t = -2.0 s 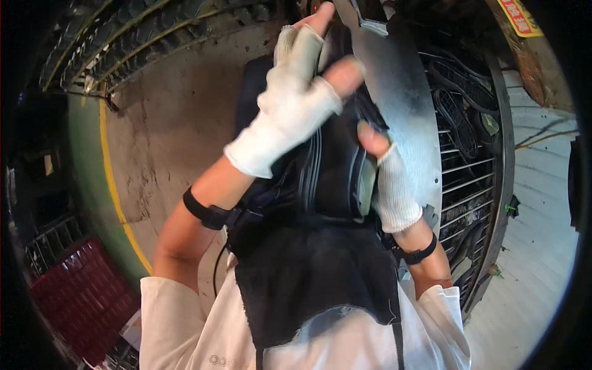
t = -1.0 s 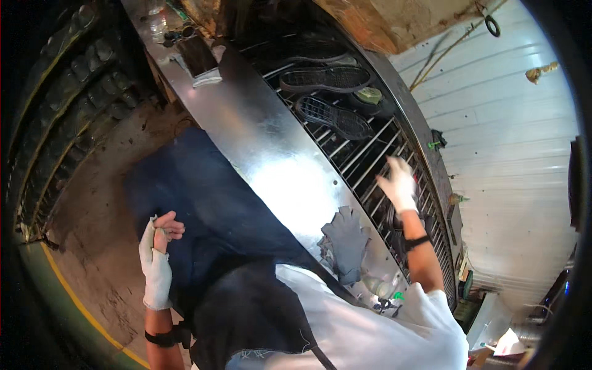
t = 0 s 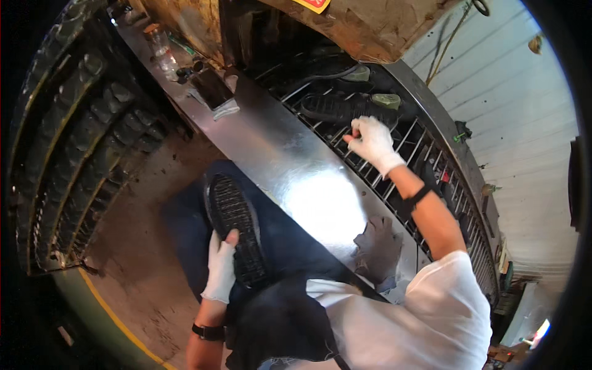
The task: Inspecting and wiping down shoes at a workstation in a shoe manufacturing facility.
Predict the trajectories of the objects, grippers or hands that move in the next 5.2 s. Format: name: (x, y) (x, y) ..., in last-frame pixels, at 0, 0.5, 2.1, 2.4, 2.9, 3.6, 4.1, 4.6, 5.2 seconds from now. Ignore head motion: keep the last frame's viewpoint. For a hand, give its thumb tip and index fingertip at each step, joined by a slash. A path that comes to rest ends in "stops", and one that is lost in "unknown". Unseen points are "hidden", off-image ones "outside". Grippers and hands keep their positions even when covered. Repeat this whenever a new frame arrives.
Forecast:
black rubber sole: (235, 222) (234, 222) (173, 201) (166, 206) (162, 224) (202, 241) (218, 245) (195, 233) (237, 248)
black leather shoe upper on green last: (386, 105) (381, 103) (219, 245) (202, 255) (182, 278) (196, 292) (214, 309) (205, 251) (199, 238)
black rubber sole: (340, 109) (354, 153) stops
left hand: (229, 230)/(224, 220) (232, 230)/(227, 222) (135, 198)/(169, 162) (137, 204)/(178, 168) (186, 291)/(157, 205) (168, 286)/(182, 230) (264, 279)/(221, 210) (239, 250)/(175, 208) (240, 273)/(257, 255)
right hand: (350, 139)/(358, 135) (391, 89)/(393, 100) (249, 210)/(226, 222) (248, 215)/(226, 229) (226, 240)/(223, 253) (258, 268)/(238, 247) (230, 287)/(206, 237) (256, 256)/(257, 212) (245, 201)/(230, 182)

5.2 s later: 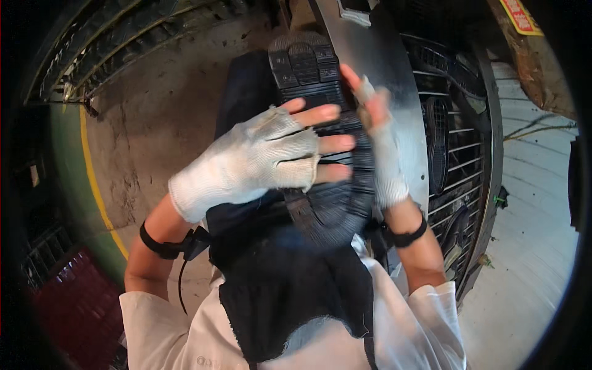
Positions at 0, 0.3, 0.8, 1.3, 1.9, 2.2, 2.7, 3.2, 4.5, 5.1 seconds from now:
black rubber sole: (322, 139) (296, 118) (309, 169) (312, 124) (309, 133) (351, 243) (297, 200) (447, 204) hidden hidden
black leather shoe upper on green last: (318, 104) (311, 103) (301, 102) (305, 86) (299, 87) (367, 190) (328, 186) (457, 209) hidden hidden
black rubber sole: (437, 143) (437, 143) (437, 143) (437, 143) (437, 143) (437, 143) (437, 143) (437, 143) (295, 117) (301, 115)
black leather shoe upper on green last: (472, 109) (472, 109) (472, 109) (472, 109) (472, 109) (472, 109) (472, 109) (472, 109) (472, 109) (468, 146)
left hand: (292, 170)/(338, 160) (272, 77)/(271, 46) (294, 187)/(296, 151) (301, 95)/(292, 69) (307, 130)/(290, 58) (365, 222)/(409, 158) (333, 118)/(332, 52) (248, 105)/(279, 109) (291, 119)/(289, 117) (284, 104)/(278, 96)
right hand: (369, 96)/(345, 71) (320, 66)/(321, 52) (331, 196)/(334, 163) (312, 95)/(319, 76) (313, 107)/(307, 59) (403, 106)/(363, 108) (334, 167)/(321, 132) (454, 214)/(465, 208) (466, 121)/(460, 130) (475, 144)/(463, 137)

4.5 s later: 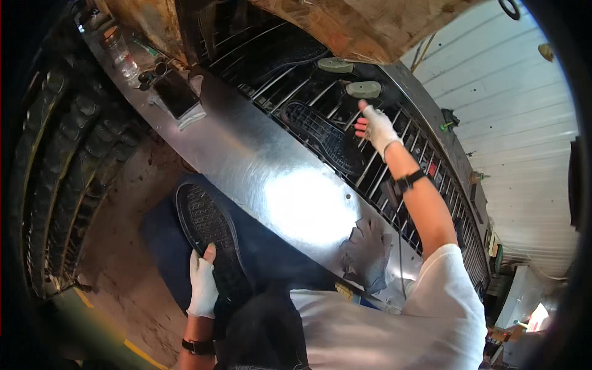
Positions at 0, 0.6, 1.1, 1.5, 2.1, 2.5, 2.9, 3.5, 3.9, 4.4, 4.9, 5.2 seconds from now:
black rubber sole: (213, 239) (212, 240) (223, 300) (193, 279) (135, 226) (144, 231) (147, 232) (189, 235) (211, 242) (153, 228) (210, 242) (265, 237)
black leather shoe upper on green last: (364, 94) (372, 135) (213, 264) (227, 251) (199, 275) (198, 279) (170, 306) (193, 302) (221, 319) (174, 266) (209, 268) hidden
left hand: (209, 245)/(210, 239) (192, 248)/(188, 237) (140, 238)/(165, 193) (201, 204)/(180, 188) (103, 261)/(133, 199) (108, 271)/(141, 213) (160, 336)/(112, 246) (154, 303)/(155, 261) (237, 317)/(186, 239) (172, 291)/(121, 253) (237, 303)/(165, 266) (231, 303)/(203, 263)
right hand: (359, 102)/(362, 109) (381, 116)/(367, 117) (259, 253)/(231, 233) (244, 238)/(227, 245) (219, 247)/(201, 254) (216, 248)/(201, 255) (187, 287)/(199, 293) (239, 289)/(209, 270) (205, 322)/(163, 270) (224, 300)/(212, 225) (248, 283)/(243, 236) (248, 241)/(223, 219)

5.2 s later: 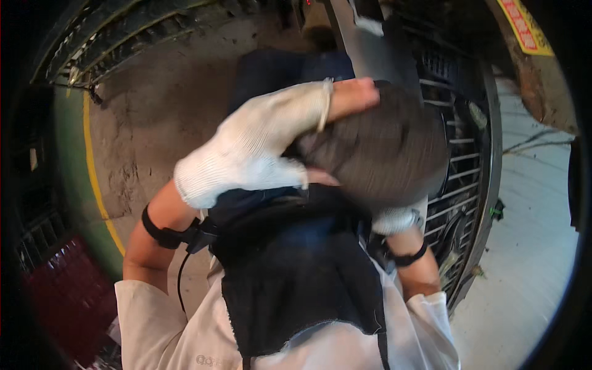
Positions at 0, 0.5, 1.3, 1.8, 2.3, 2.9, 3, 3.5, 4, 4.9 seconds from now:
black rubber sole: (370, 143) (302, 115) (310, 80) (307, 83) (425, 159) (312, 117) (318, 114) (272, 88) (277, 202) (447, 207)
black leather shoe upper on green last: hidden hidden (307, 59) (330, 79) (374, 123) (277, 151) (281, 148) (325, 128) (305, 176) (456, 212)
left hand: (320, 168)/(347, 102) (301, 78)/(295, 52) (302, 96)/(293, 68) (301, 85)/(292, 59) (309, 155)/(282, 76) (213, 83)/(269, 91) (222, 88)/(265, 90) (261, 98)/(250, 27) (314, 96)/(277, 27) (247, 105)/(265, 99)
right hand: (390, 124)/(356, 97) (319, 70)/(320, 59) (322, 92)/(331, 79) (311, 76)/(307, 54) (470, 112)/(390, 79) (311, 158)/(329, 164) (316, 152)/(335, 148) (345, 121)/(322, 93) (324, 154)/(314, 144) (455, 210)/(466, 203)

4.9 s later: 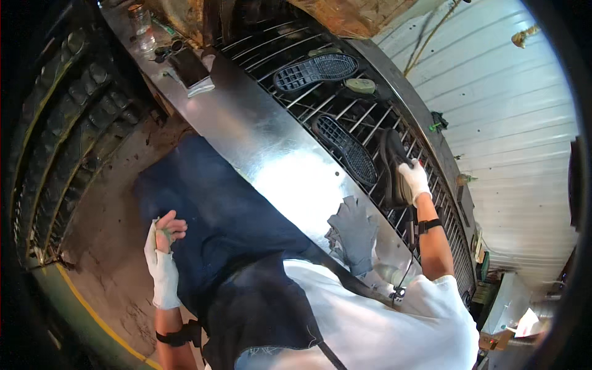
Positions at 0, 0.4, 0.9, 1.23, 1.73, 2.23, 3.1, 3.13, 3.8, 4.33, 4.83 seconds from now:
black rubber sole: (387, 171) (368, 211) (368, 211) (368, 211) (368, 211) (368, 211) (368, 211) (368, 211) (368, 211) (368, 211) hidden
black leather shoe upper on green last: (399, 168) (367, 220) stops
black rubber sole: (345, 150) (335, 129) (205, 201) (205, 205) (214, 201) (209, 246) (145, 177) (146, 177) (150, 182) (151, 214) (184, 189)
black leather shoe upper on green last: (359, 91) (359, 91) (359, 91) (359, 91) (363, 108) (208, 202) (192, 227) (191, 230) (173, 244) (159, 283) (175, 255)
black rubber sole: (316, 71) (316, 71) (325, 76) (310, 104) (321, 123) stops
left hand: (157, 231)/(170, 211) (173, 204)/(191, 192) (199, 208)/(189, 192) (199, 211)/(192, 200) (197, 207)/(189, 191) (165, 164)/(186, 146) (104, 178)/(144, 142) (103, 180)/(145, 143) (100, 207)/(150, 157) (127, 296)/(101, 199) (147, 251)/(145, 197)
right hand: (397, 167)/(405, 152) (329, 143)/(341, 120) (332, 95)/(339, 92) (334, 118)/(335, 117) (374, 96)/(368, 99) (265, 198)/(245, 178) (217, 190)/(197, 211) (215, 195)/(196, 216) (213, 207)/(201, 232) (194, 240)/(211, 236) (225, 232)/(204, 207)

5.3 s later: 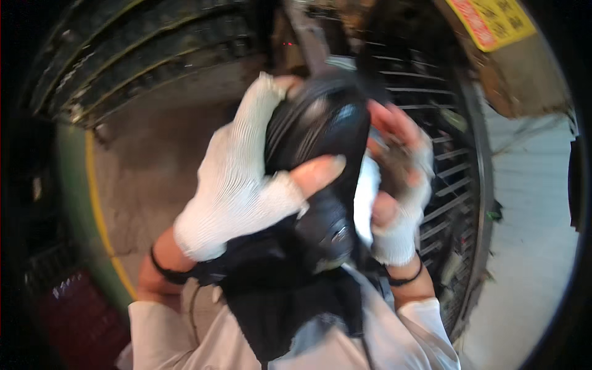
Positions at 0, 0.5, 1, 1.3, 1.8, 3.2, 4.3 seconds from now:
black rubber sole: (287, 120) (299, 163) (313, 190) (282, 158) (289, 192) (326, 113) (458, 217)
black leather shoe upper on green last: (328, 162) (322, 186) (304, 159) (294, 144) (283, 127) (367, 134) (467, 223)
black rubber sole: (421, 155) (421, 155) (421, 155) (421, 155) (421, 155) (421, 155) (315, 165)
left hand: (337, 162)/(302, 90) (316, 198)/(282, 131) (280, 195)/(311, 170) (270, 133)/(262, 99) (276, 215)/(282, 180) (336, 244)/(392, 214) (300, 141)/(298, 143)
right hand: (348, 205)/(369, 120) (356, 188)/(347, 174) (358, 149)/(331, 132) (304, 120)/(308, 101) (310, 217)/(309, 186) (391, 156)/(369, 159) (395, 163)/(411, 127)

